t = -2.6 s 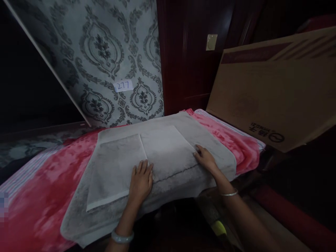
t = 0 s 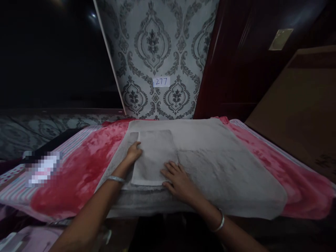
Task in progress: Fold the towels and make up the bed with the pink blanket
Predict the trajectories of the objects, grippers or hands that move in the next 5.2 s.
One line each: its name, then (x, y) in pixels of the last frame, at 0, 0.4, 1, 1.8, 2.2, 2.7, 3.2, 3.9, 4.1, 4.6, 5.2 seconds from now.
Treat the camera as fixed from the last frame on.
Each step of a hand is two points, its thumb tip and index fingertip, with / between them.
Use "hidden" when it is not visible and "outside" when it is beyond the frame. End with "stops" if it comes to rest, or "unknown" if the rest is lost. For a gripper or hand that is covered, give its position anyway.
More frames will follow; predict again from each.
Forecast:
left hand: (141, 149)/(141, 141) (144, 158)/(140, 143) (139, 165)/(137, 149) (139, 153)/(137, 143) (145, 130)/(143, 127) (142, 133)/(141, 129) (155, 156)/(155, 144) (160, 190)/(165, 172) (168, 186)/(172, 173) (179, 184)/(180, 176) (177, 185)/(181, 179)
right hand: (164, 183)/(159, 171) (164, 182)/(161, 172) (156, 184)/(153, 175) (152, 179)/(148, 173) (149, 184)/(143, 170) (149, 178)/(144, 168) (157, 141)/(154, 135) (159, 139)/(159, 133) (163, 139)/(162, 133) (166, 141)/(166, 134) (165, 136)/(165, 131)

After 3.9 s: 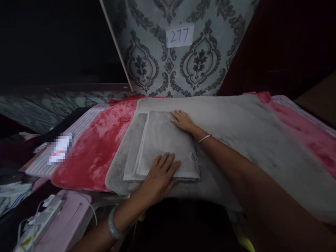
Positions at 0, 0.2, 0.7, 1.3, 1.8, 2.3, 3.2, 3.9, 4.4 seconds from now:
left hand: (174, 180)/(180, 162) (182, 176)/(188, 163) (197, 178)/(198, 168) (195, 178)/(199, 171) (199, 179)/(199, 174) (194, 180)/(199, 172) (172, 167)/(167, 148) (173, 166)/(165, 148) (161, 131)/(160, 122)
right hand: (172, 120)/(171, 113) (176, 121)/(175, 113) (180, 123)/(180, 114) (178, 117)/(178, 110) (180, 112)/(178, 112) (179, 112)/(177, 108) (149, 121)/(148, 115) (153, 127)/(152, 118) (159, 156)/(155, 143)

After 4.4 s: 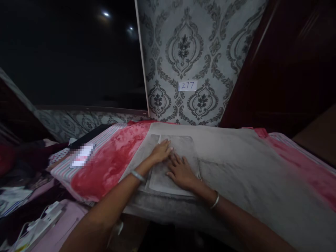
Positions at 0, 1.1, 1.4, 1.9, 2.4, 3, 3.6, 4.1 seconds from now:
left hand: (170, 150)/(170, 143) (170, 149)/(168, 142) (171, 173)/(172, 160) (170, 175)/(171, 161) (169, 174)/(171, 161) (171, 153)/(174, 147) (171, 143)/(170, 136) (167, 160)/(169, 150)
right hand: (166, 173)/(164, 161) (170, 215)/(164, 191) (176, 198)/(170, 180) (179, 208)/(172, 190) (180, 206)/(173, 191) (164, 193)/(160, 176) (165, 193)/(160, 177) (177, 216)/(167, 196)

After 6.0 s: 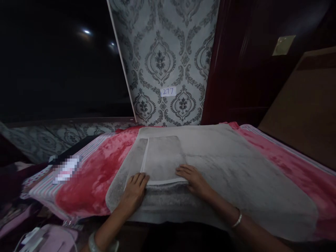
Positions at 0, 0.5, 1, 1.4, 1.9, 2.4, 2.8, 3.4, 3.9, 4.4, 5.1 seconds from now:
small grey folded towel: (159, 160) (161, 139) (169, 159) (170, 167) (170, 164) (172, 163) (171, 163) (172, 162) (168, 164) (171, 167) (170, 168)
left hand: (139, 186)/(150, 177) (131, 130)/(135, 128) (153, 120)/(154, 116) (170, 148)/(170, 142) (161, 150)/(161, 144) (150, 151)/(149, 151) (148, 155)/(146, 153) (147, 167)/(144, 158) (151, 142)/(148, 140) (149, 144)/(148, 142) (151, 142)/(150, 138)
right hand: (190, 184)/(174, 174) (185, 133)/(183, 128) (186, 116)/(186, 117) (177, 158)/(176, 149) (182, 158)/(182, 149) (192, 152)/(192, 155) (196, 156)/(194, 158) (196, 168)/(198, 161) (173, 154)/(173, 145) (188, 146)/(189, 142) (187, 142)/(187, 142)

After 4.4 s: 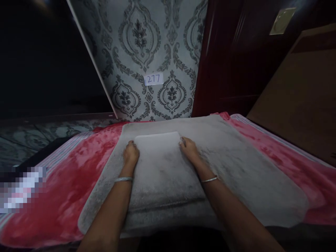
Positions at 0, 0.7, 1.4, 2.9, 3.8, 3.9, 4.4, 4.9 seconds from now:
left hand: (134, 146)/(132, 142) (136, 143)/(134, 137) (134, 143)/(134, 136) (151, 152)/(148, 144) (156, 206)/(161, 190) (157, 203)/(162, 190) (148, 202)/(160, 188) (145, 199)/(160, 190)
right hand: (179, 144)/(179, 138) (177, 138)/(176, 138) (179, 138)/(178, 138) (170, 151)/(170, 142) (193, 198)/(187, 178) (195, 195)/(186, 178) (189, 198)/(177, 182) (193, 194)/(176, 187)

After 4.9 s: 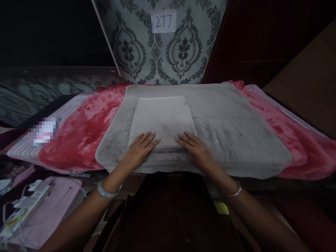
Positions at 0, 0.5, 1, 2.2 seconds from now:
left hand: (147, 147)/(160, 141) (162, 146)/(170, 134) (164, 136)/(166, 124) (160, 146)/(167, 139)
right hand: (188, 146)/(174, 140) (184, 148)/(172, 141) (171, 142)/(171, 127) (179, 139)/(177, 138)

